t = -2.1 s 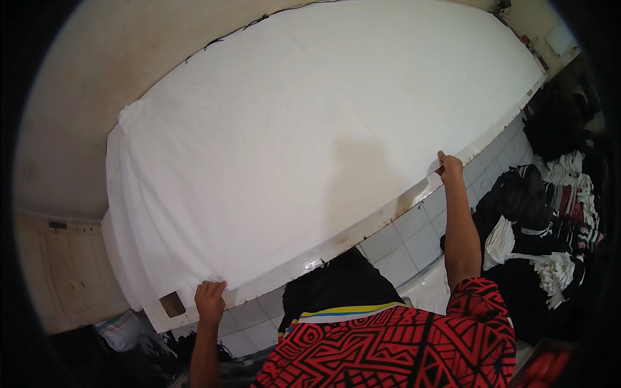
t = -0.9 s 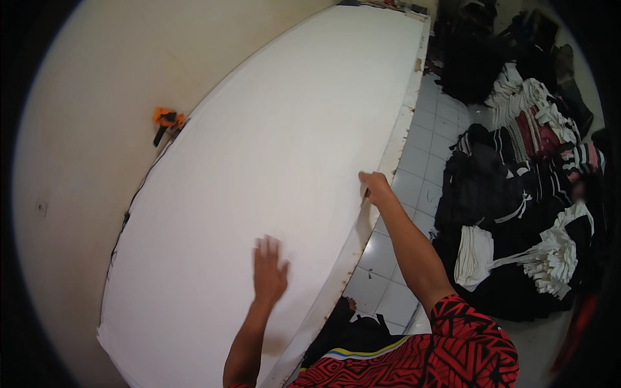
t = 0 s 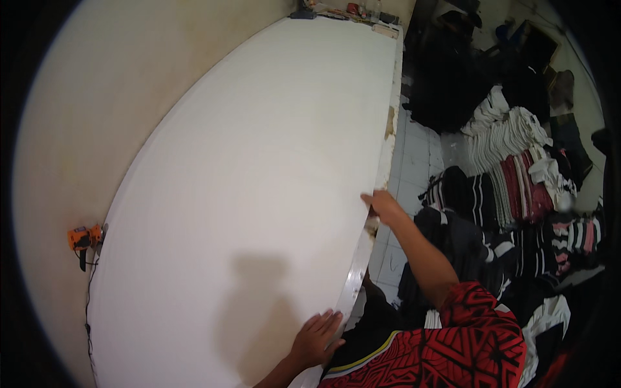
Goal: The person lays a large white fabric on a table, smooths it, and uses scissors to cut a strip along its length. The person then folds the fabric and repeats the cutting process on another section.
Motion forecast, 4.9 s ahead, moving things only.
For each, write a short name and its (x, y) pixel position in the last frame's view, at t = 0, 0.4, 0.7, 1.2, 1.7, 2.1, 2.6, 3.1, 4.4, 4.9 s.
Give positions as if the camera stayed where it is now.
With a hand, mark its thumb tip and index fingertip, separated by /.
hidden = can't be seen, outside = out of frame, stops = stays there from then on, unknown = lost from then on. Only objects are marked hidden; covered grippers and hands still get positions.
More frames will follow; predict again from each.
large white fabric: (247, 194) (269, 151) (242, 180) (158, 323) (158, 323) (158, 323) (158, 323) hidden hidden hidden
left hand: (338, 335)/(334, 312) (365, 224)/(355, 203) (384, 232)/(367, 214) (336, 364)/(323, 360) outside outside unknown
right hand: (359, 190)/(359, 196) (376, 125)/(378, 131) (382, 106)/(388, 107) (308, 195)/(310, 180) outside unknown

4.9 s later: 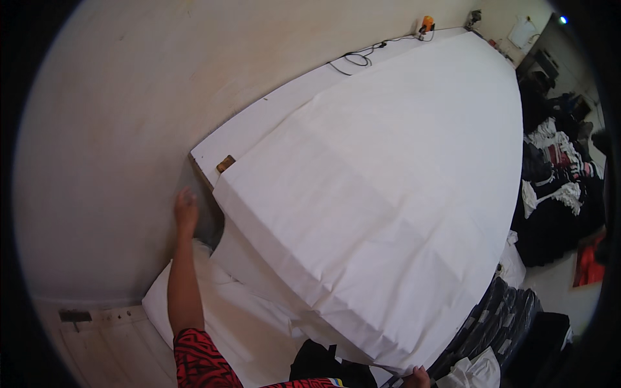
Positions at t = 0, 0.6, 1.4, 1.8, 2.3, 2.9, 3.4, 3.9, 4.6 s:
large white fabric: (378, 194) (396, 202) (441, 205) (446, 205) (419, 193) (468, 190) (437, 222) stops
black tailor's scissors: hidden hidden hidden hidden hidden hidden (488, 259) (485, 311) (480, 310)
left hand: (192, 198)/(186, 190) (281, 197)/(268, 180) (418, 328)/(415, 312) (427, 350)/(430, 349) (449, 323)/(451, 314) (467, 317)/(470, 316) (451, 305)/(444, 306) (457, 310)/(456, 299) (465, 307)/(467, 302)
right hand: (416, 365)/(410, 364) (429, 362)/(424, 365) (450, 306)/(444, 305) (474, 271)/(468, 272) (498, 220)/(496, 224) (480, 271)/(476, 263) (491, 262)/(493, 256) (496, 328)/(489, 320) (488, 327)/(480, 324)

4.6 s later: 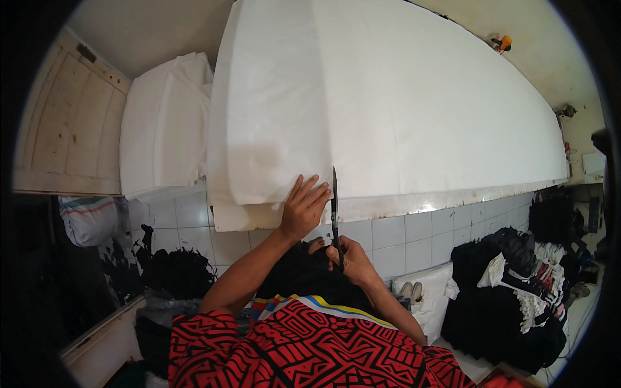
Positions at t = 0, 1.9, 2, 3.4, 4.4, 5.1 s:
large white fabric: (359, 112) (312, 95) (311, 94) (305, 101) (288, 95) (280, 88)
black tailor's scissors: (336, 219) (329, 113) (330, 115) (320, 52) (314, 25) (313, 11)
left hand: (323, 199)/(328, 191) (309, 188)/(314, 182) (308, 186)/(313, 180) (211, 125)/(212, 133) stops
right hand: (327, 248)/(328, 250) (326, 121)/(330, 150) (324, 121)/(331, 151) (314, 50)/(324, 77) (308, 19)/(319, 39) (305, 6)/(317, 22)

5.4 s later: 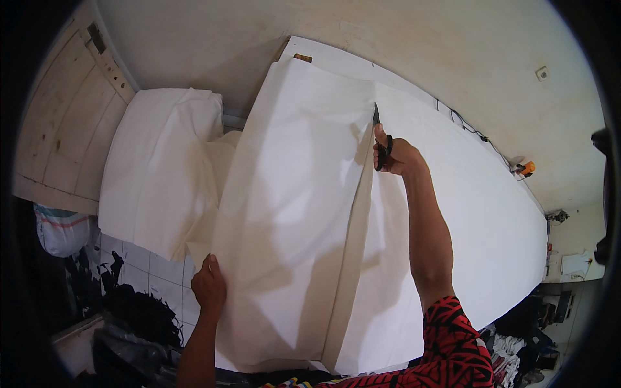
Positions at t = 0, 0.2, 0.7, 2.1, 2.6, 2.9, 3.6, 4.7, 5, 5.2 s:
large white fabric: (296, 209) (294, 206) (293, 204) (283, 239) (241, 272) (255, 245) (246, 296) (407, 335) (464, 368) (533, 366)
long wooden plank: (303, 58) (303, 58) (303, 58) (303, 58) (274, 280) (337, 258) (366, 259) (347, 288) (347, 288) hidden
black tailor's scissors: (378, 138) (380, 130) (380, 116) (408, 331) (400, 347) stops
left hand: (212, 258)/(211, 258) (212, 259)/(211, 259) (212, 260)/(211, 260) (297, 333)/(291, 324) (252, 354)/(232, 332) (255, 344)/(253, 327) (271, 348)/(267, 347) (215, 286)/(224, 270) (531, 381)/(550, 355) unknown
right hand: (376, 121)/(378, 145) (377, 113)/(377, 137) (376, 100)/(379, 122) (382, 349)/(391, 341) (265, 269)/(278, 256) (327, 339)/(341, 316) (335, 331)/(374, 317) (530, 336)/(540, 330) unknown

